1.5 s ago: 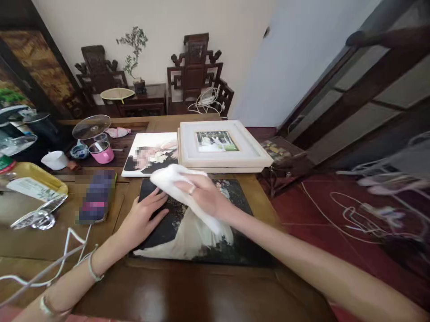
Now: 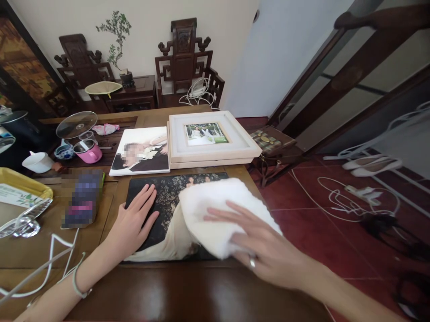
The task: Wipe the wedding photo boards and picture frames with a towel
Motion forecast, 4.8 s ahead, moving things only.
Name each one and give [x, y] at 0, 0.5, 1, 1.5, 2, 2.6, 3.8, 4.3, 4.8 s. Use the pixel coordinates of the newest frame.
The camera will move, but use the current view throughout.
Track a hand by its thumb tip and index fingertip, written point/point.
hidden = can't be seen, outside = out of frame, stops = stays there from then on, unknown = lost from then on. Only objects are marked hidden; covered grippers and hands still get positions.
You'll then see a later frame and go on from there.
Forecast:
white towel: [225, 215] [233, 229] [218, 187] [224, 253] [218, 188] [219, 188] [200, 253] [198, 190] [196, 218]
right hand: [233, 245]/[231, 254] [239, 269]/[240, 281] [218, 209]/[215, 213] [238, 304]/[233, 315] [211, 208]/[207, 212] [213, 207]/[207, 209] [197, 311]/[196, 307] [187, 216]/[177, 215] [187, 259]/[182, 249]

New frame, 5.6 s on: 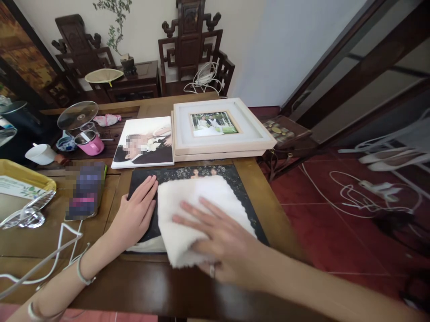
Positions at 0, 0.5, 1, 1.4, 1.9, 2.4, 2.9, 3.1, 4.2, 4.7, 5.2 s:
white towel: [200, 216] [197, 212] [204, 182] [202, 248] [189, 191] [205, 216] [164, 180] [157, 180] [234, 178] [242, 231] [234, 186]
left hand: [152, 201]/[161, 182] [152, 201]/[161, 183] [152, 201]/[160, 183] [151, 201]/[160, 183] [145, 193]/[150, 173] [148, 193]/[157, 182] [159, 205]/[164, 197] [159, 204]/[163, 199] [155, 201]/[161, 181] stops
right hand: [199, 260]/[186, 255] [184, 256]/[179, 252] [186, 206]/[178, 203] [192, 301]/[201, 302] [172, 221]/[166, 218] [205, 257]/[199, 259] [147, 180]/[153, 195] [141, 178]/[150, 193] [230, 199]/[222, 202] [252, 272]/[255, 283] [229, 213]/[226, 216]

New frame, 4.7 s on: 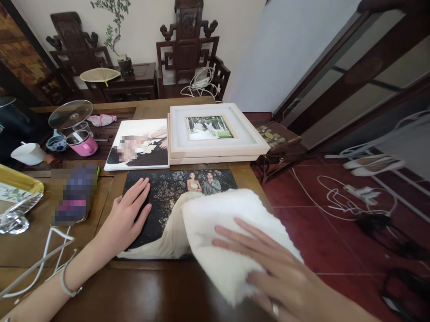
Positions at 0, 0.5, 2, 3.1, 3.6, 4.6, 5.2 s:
white towel: [236, 238] [229, 191] [219, 195] [208, 210] [198, 245] [190, 190] [187, 208]
right hand: [246, 281]/[249, 293] [224, 219]/[220, 223] [214, 222]/[205, 225] [206, 244]/[200, 245] [195, 297]/[194, 296] [179, 216]/[172, 213] [178, 243]/[169, 241]

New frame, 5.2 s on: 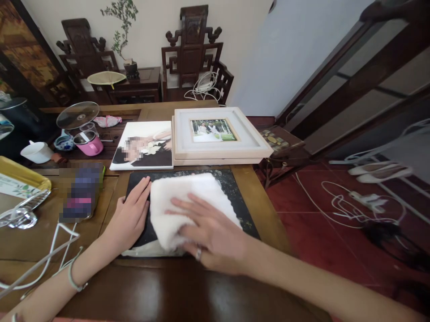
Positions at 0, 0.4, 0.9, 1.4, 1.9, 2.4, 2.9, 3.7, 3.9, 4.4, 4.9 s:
white towel: [191, 207] [189, 230] [184, 195] [208, 215] [164, 185] [199, 186] [217, 223] [203, 245] [233, 196] [235, 248] [233, 206]
left hand: [146, 203]/[154, 184] [145, 202]/[152, 183] [138, 192]/[144, 175] [156, 207]/[159, 183] [155, 206]/[159, 197] [154, 206]/[157, 188] [146, 202]/[151, 184] [145, 206]/[152, 182] unknown
right hand: [182, 241]/[173, 239] [176, 278]/[175, 272] [165, 224]/[161, 221] [201, 247]/[192, 251] [149, 171]/[152, 186] [188, 175]/[200, 193] [218, 263]/[217, 269] [204, 298]/[201, 295] [230, 222]/[227, 228] [243, 294]/[247, 307] [232, 240]/[233, 249]

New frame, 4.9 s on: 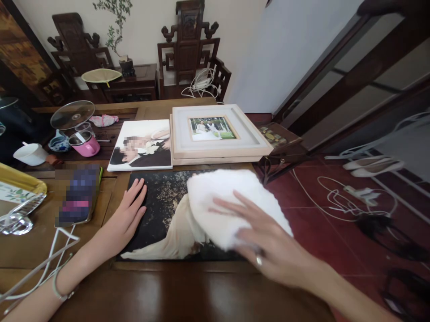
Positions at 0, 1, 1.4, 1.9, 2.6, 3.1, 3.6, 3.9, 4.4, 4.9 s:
white towel: [234, 207] [197, 248] [198, 194] [193, 192] [197, 198] [185, 251] [182, 194] [160, 184] [244, 207] [232, 181]
right hand: [234, 241]/[235, 250] [198, 304]/[193, 299] [185, 230]/[173, 224] [184, 221]/[170, 215] [186, 231]/[173, 223] [177, 316]/[184, 310] [166, 198]/[172, 209] [147, 180]/[147, 190] [251, 244]/[258, 256] [237, 206]/[237, 213]

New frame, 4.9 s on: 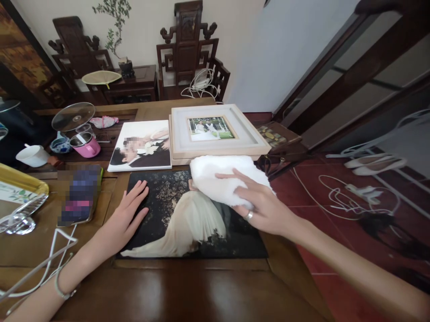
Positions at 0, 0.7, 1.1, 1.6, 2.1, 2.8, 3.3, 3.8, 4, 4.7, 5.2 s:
white towel: [230, 180] [229, 194] [214, 237] [191, 187] [191, 216] [187, 254] [168, 192] [194, 189] [225, 185] [231, 184] [233, 229]
right hand: [234, 204]/[235, 211] [232, 222]/[229, 228] [212, 289]/[209, 291] [185, 213]/[171, 207] [187, 258]/[175, 250] [190, 308]/[182, 306] [154, 190]/[164, 201] [188, 191]/[185, 199] [234, 214]/[230, 221] [232, 211]/[228, 216] [239, 271]/[244, 280]

